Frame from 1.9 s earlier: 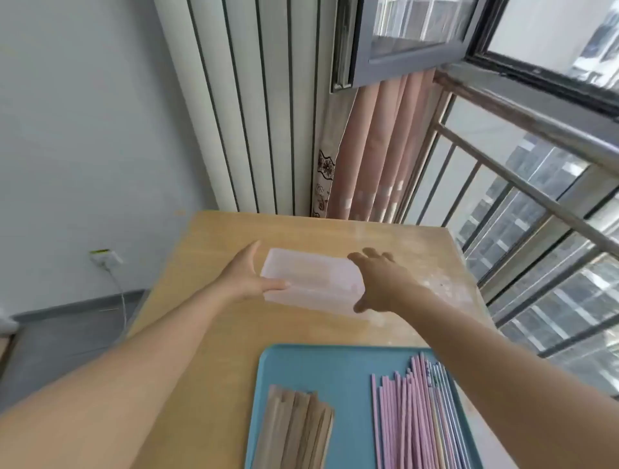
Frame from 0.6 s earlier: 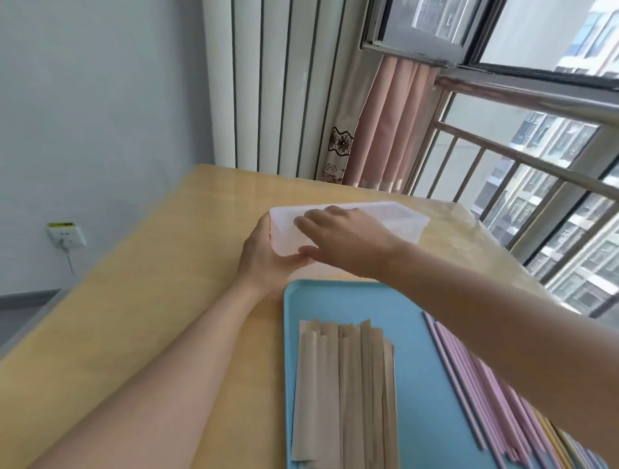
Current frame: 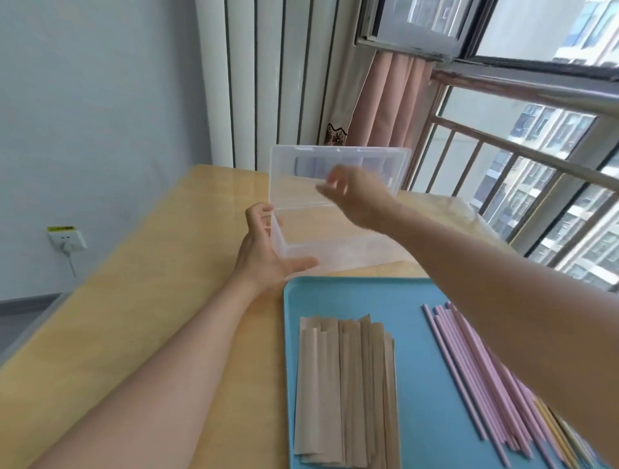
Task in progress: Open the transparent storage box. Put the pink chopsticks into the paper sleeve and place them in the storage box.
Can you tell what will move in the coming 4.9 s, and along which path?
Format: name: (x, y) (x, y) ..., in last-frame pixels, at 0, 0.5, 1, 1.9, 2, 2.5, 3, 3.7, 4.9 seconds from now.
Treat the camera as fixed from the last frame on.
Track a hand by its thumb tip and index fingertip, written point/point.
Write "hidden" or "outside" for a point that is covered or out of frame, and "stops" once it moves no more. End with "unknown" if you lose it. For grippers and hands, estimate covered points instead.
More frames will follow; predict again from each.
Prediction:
transparent storage box: (336, 222) (330, 225) (345, 238) stops
brown paper sleeve: (309, 390) (309, 390) (309, 390) (309, 390) (309, 390) (297, 380) (325, 350) (338, 398) (328, 401)
pink chopstick: hidden hidden hidden (472, 334) (462, 331) (406, 332) (426, 319) (450, 301) (377, 340)
left hand: (321, 264)/(274, 211) (318, 266)/(265, 199) (435, 318)/(409, 318) (394, 313)/(361, 332) (359, 304)/(332, 311) (316, 381)/(303, 316) (325, 342)/(348, 316) (384, 350)/(414, 367) (380, 361)/(399, 391)
right hand: (318, 187)/(331, 188) (353, 247)/(356, 225) (461, 328)/(503, 343) (472, 324)/(472, 338) (463, 316)/(457, 322) (416, 325)/(409, 326) (436, 308)/(431, 315) (461, 295)/(454, 289) (440, 306)/(424, 293)

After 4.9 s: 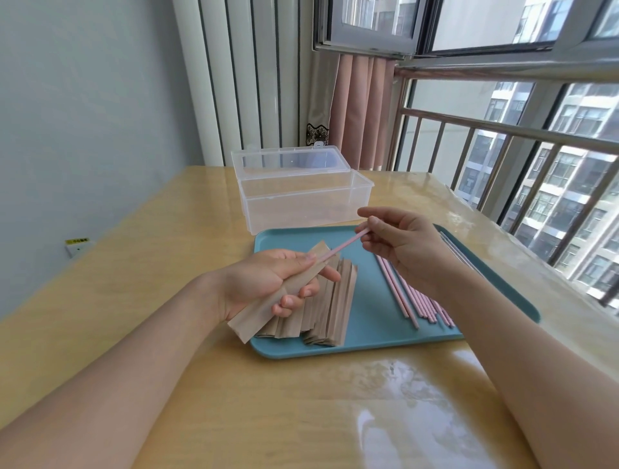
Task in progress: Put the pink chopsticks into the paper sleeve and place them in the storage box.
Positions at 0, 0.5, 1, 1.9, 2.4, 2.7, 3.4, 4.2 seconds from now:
pink chopstick: (326, 257) (308, 277) (305, 275) (301, 267) (310, 275) stops
pink chopstick: hidden hidden hidden (393, 285) (384, 210) (377, 222) (334, 253) (311, 272)
left hand: (317, 256)/(337, 281) (318, 262)/(337, 286) (322, 260)/(340, 285) (315, 241)/(329, 265) (322, 255)/(338, 276) (326, 258)/(341, 280) (323, 259)/(338, 279) (322, 257)/(338, 275)
right hand: (371, 222)/(359, 215) (344, 242)/(327, 243) (346, 245)/(326, 240) (376, 270)/(403, 268) (392, 206)/(388, 206) (384, 217)/(378, 217) (377, 218)/(365, 213) (351, 234)/(338, 240)

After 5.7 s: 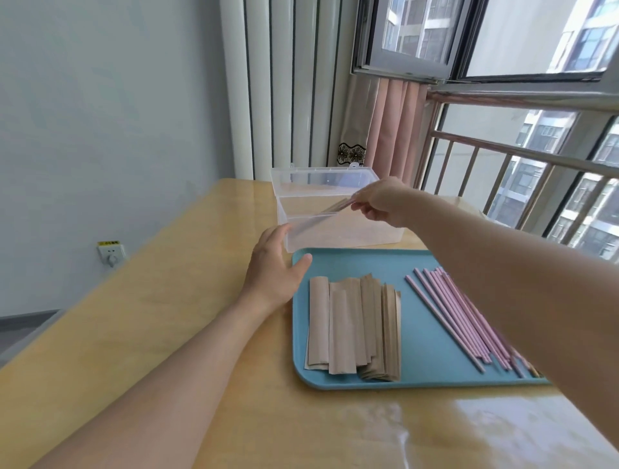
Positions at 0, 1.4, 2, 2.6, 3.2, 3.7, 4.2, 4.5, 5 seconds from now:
brown paper sleeve: (311, 221) (326, 243) stops
brown paper sleeve: (318, 320) (333, 297) (332, 297) (341, 307) (341, 310) (339, 312) (338, 312) (339, 311) (335, 303)
pink chopstick: (324, 215) (343, 244) stops
pink chopstick: (325, 216) (346, 245) stops
pink chopstick: (443, 323) (437, 313) (430, 303) (427, 243) (408, 257) (391, 270) (366, 289) (359, 290) (351, 283)
pink chopstick: hidden (444, 320) (438, 314) (431, 318) (431, 318) (431, 318) (431, 318) (431, 318) (440, 322)
left hand: (306, 255)/(290, 225) (353, 273)/(350, 281) (356, 262)/(367, 279) (366, 272)/(391, 290) (371, 280)/(391, 302) (369, 284)/(386, 306) (368, 283)/(384, 303) (368, 282)/(384, 303) (359, 271)/(376, 290)
right hand: (355, 198)/(358, 204) (429, 293)/(449, 301) (421, 286)/(426, 295) (441, 229)/(444, 220) (423, 243)/(413, 232) (418, 248)/(415, 239) (404, 258)/(396, 260) (408, 250)/(393, 261) (424, 301)/(442, 307)

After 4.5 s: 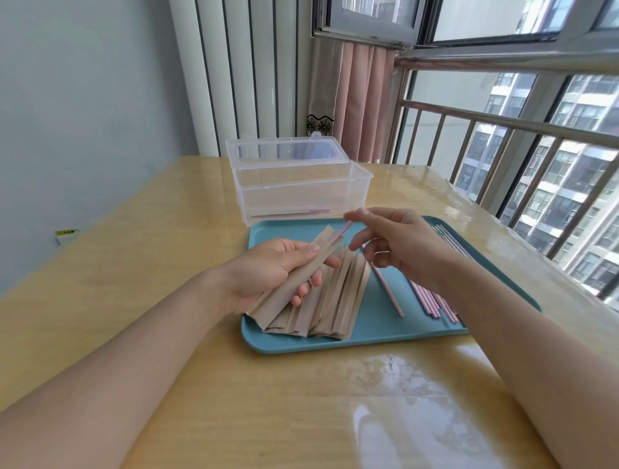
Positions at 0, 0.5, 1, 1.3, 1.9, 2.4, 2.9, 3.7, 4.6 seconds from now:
brown paper sleeve: (293, 278) (289, 270) (292, 275) (295, 281) (295, 280) (293, 279) (292, 275) (284, 206) (284, 206)
brown paper sleeve: hidden hidden hidden hidden hidden hidden hidden (284, 292) (298, 257)
pink chopstick: (313, 256) (304, 249) (312, 255) (318, 260) (317, 260) (315, 258) (311, 258) (302, 205) (302, 205)
pink chopstick: (382, 278) (395, 282) (380, 206) (379, 207) (350, 228) (321, 250) (313, 255) (304, 204) (304, 204)
left hand: (320, 246)/(337, 267) (311, 236)/(329, 254) (318, 243)/(333, 263) (324, 249)/(340, 271) (323, 249)/(340, 269) (320, 246)/(337, 265) (318, 239)/(331, 263) (311, 260)/(283, 262) (307, 239)/(302, 243)
right hand: (360, 213)/(347, 225) (381, 264)/(399, 268) (391, 189)/(386, 187) (393, 193)/(391, 194) (365, 210)/(367, 198) (360, 215)/(347, 212) (341, 226)/(335, 233) (354, 192)/(367, 200) (381, 246)/(398, 240)

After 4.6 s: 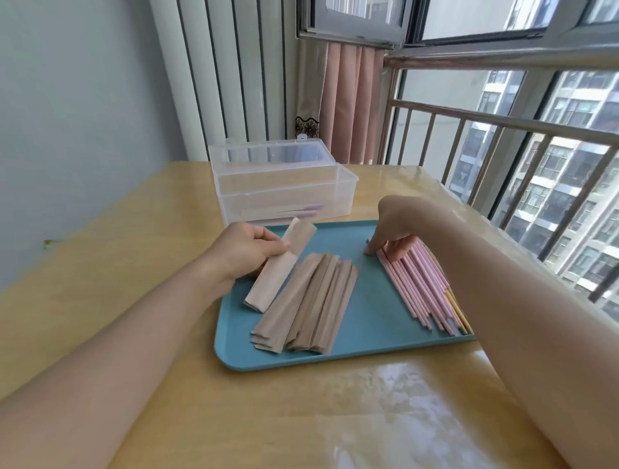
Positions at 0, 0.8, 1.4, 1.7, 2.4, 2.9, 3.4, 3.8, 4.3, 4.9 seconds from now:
brown paper sleeve: (280, 265) (262, 261) (265, 265) stops
pink chopstick: (392, 278) (333, 180) (322, 196) (312, 212) (286, 249) (280, 250) (282, 251) (284, 252) (283, 252) (280, 249)
pink chopstick: (402, 285) (402, 285) (402, 285) (402, 285) (402, 285) (402, 285) (368, 229) (326, 196) (310, 213) (276, 246)
left hand: (289, 247)/(284, 251) (280, 233)/(288, 241) (285, 232)/(305, 244) (289, 237)/(304, 254) (289, 241)/(303, 257) (288, 238)/(302, 255) (288, 241)/(301, 255) (292, 242)/(304, 257) (292, 242)/(304, 254) (287, 237)/(298, 249)
right hand: (366, 251)/(384, 245) (359, 162)/(351, 167) (341, 176)/(336, 182) (337, 181)/(334, 176) (322, 214)/(310, 218) (331, 236)/(351, 245) (375, 186)/(374, 195) (368, 158)/(362, 166) (344, 182)/(342, 179) (308, 210)/(304, 211)

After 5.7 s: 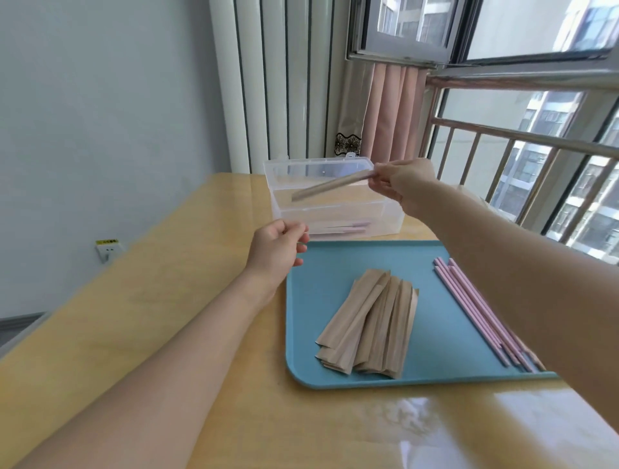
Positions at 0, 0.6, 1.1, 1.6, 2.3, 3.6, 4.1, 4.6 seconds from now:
brown paper sleeve: (329, 186) (328, 228) stops
brown paper sleeve: (349, 308) (342, 296) (333, 281) (334, 272) (333, 273) (332, 280) stops
pink chopstick: (344, 180) (348, 227) (348, 227) hidden hidden hidden hidden hidden
pink chopstick: (346, 181) (350, 228) (350, 228) hidden hidden hidden hidden hidden
pink chopstick: (471, 316) (473, 313) (447, 298) (399, 208) (413, 190) (356, 256) (347, 263) (348, 264)
pink chopstick: hidden hidden (455, 302) (455, 302) (455, 302) (455, 302) (455, 302) (434, 231)
left hand: (299, 227)/(308, 232) (371, 299)/(347, 288) (344, 257)/(341, 264) (339, 247)/(350, 254) (345, 245)/(368, 255) (349, 254)/(367, 272) (346, 253)/(363, 268) (346, 254)/(360, 269)
right hand: (373, 169)/(375, 174) (434, 286)/(458, 278) (422, 266)/(433, 275) (413, 176)/(409, 184) (438, 165)/(433, 172) (380, 214)/(375, 224) (397, 235)/(424, 251) (424, 186)/(421, 198)

